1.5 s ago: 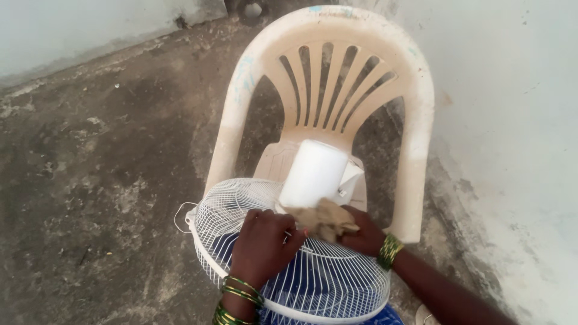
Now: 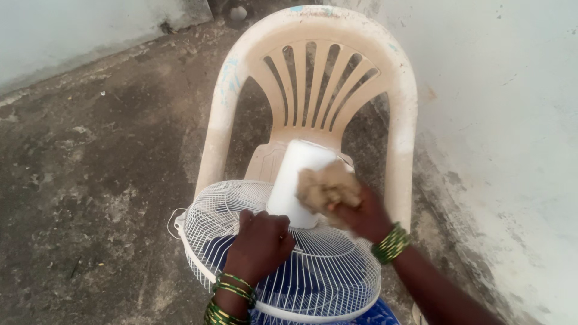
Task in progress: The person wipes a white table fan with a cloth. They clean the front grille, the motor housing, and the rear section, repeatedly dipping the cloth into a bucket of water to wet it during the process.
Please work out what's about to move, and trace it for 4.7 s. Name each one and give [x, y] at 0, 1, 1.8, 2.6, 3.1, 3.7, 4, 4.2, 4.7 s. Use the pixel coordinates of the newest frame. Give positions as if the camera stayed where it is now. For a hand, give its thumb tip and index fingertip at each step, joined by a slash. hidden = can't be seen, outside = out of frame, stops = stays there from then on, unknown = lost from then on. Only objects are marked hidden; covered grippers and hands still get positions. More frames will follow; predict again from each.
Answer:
white table fan: [284, 233] [286, 222] [285, 226] [290, 221] [288, 219] [280, 225] [281, 222] [283, 220] [282, 217]
tan cloth: [327, 190] [307, 133] [291, 187] [341, 152] [280, 170] [287, 185] [291, 178] [297, 168] [290, 159]
left hand: [288, 235]/[282, 244] [289, 239]/[282, 244] [290, 232]/[282, 238] [287, 232]/[277, 234] [284, 233]/[280, 220] [274, 130]/[284, 145] [274, 130]/[283, 152] [270, 130]/[283, 151] [298, 156]/[268, 137]
right hand: [328, 210]/[330, 186] [303, 136]/[308, 131] [297, 201]/[290, 194] [350, 134]/[337, 129] [284, 188]/[286, 144] [292, 208]/[294, 186] [291, 176]/[294, 154] [291, 152]/[292, 142] [290, 136]/[287, 137]

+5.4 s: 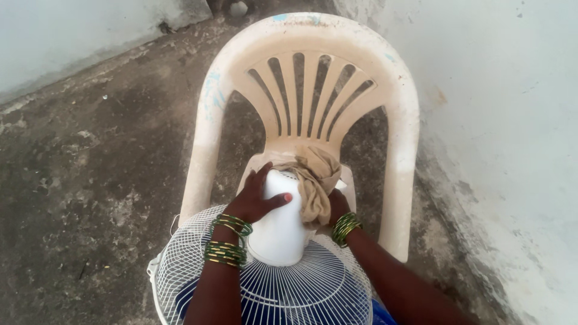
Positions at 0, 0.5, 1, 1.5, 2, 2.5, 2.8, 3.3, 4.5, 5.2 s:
tan cloth: [315, 182] [326, 233] [336, 192] [332, 176] [333, 182] [335, 196] [336, 197] [328, 194] [335, 207] [340, 216]
left hand: [290, 200]/[267, 164] [289, 197]/[266, 163] [292, 199]/[271, 162] [295, 210]/[268, 163] [295, 210]/[267, 166] [296, 211]/[267, 166] [295, 213]/[267, 167] [296, 214]/[269, 167] [297, 208]/[271, 163] [295, 203]/[269, 160]
right hand: [307, 212]/[313, 192] [336, 238]/[335, 230] [313, 210]/[316, 187] [320, 193]/[321, 174] [323, 219]/[319, 195] [345, 206]/[341, 195] [323, 213]/[315, 189] [320, 207]/[320, 182] [329, 230]/[318, 214] [344, 214]/[346, 210]

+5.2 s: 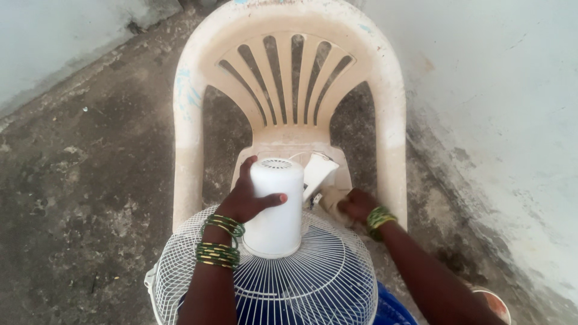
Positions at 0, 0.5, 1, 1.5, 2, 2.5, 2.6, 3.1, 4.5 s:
tan cloth: [336, 204] [374, 149] [383, 175] [392, 177] stops
left hand: [285, 200]/[253, 157] [283, 199]/[250, 158] [281, 198]/[247, 158] [279, 198]/[245, 159] [280, 200]/[250, 159] [282, 201]/[251, 160] [282, 201]/[251, 160] [282, 201]/[249, 158] [277, 293]/[263, 274]
right hand: [340, 202]/[342, 197] [414, 140]/[395, 132] [411, 166]/[415, 154] [314, 194]/[326, 204] [308, 199]/[312, 205] [312, 209]/[314, 200] [314, 209]/[316, 198] [319, 200]/[322, 193] [314, 212]/[318, 206]

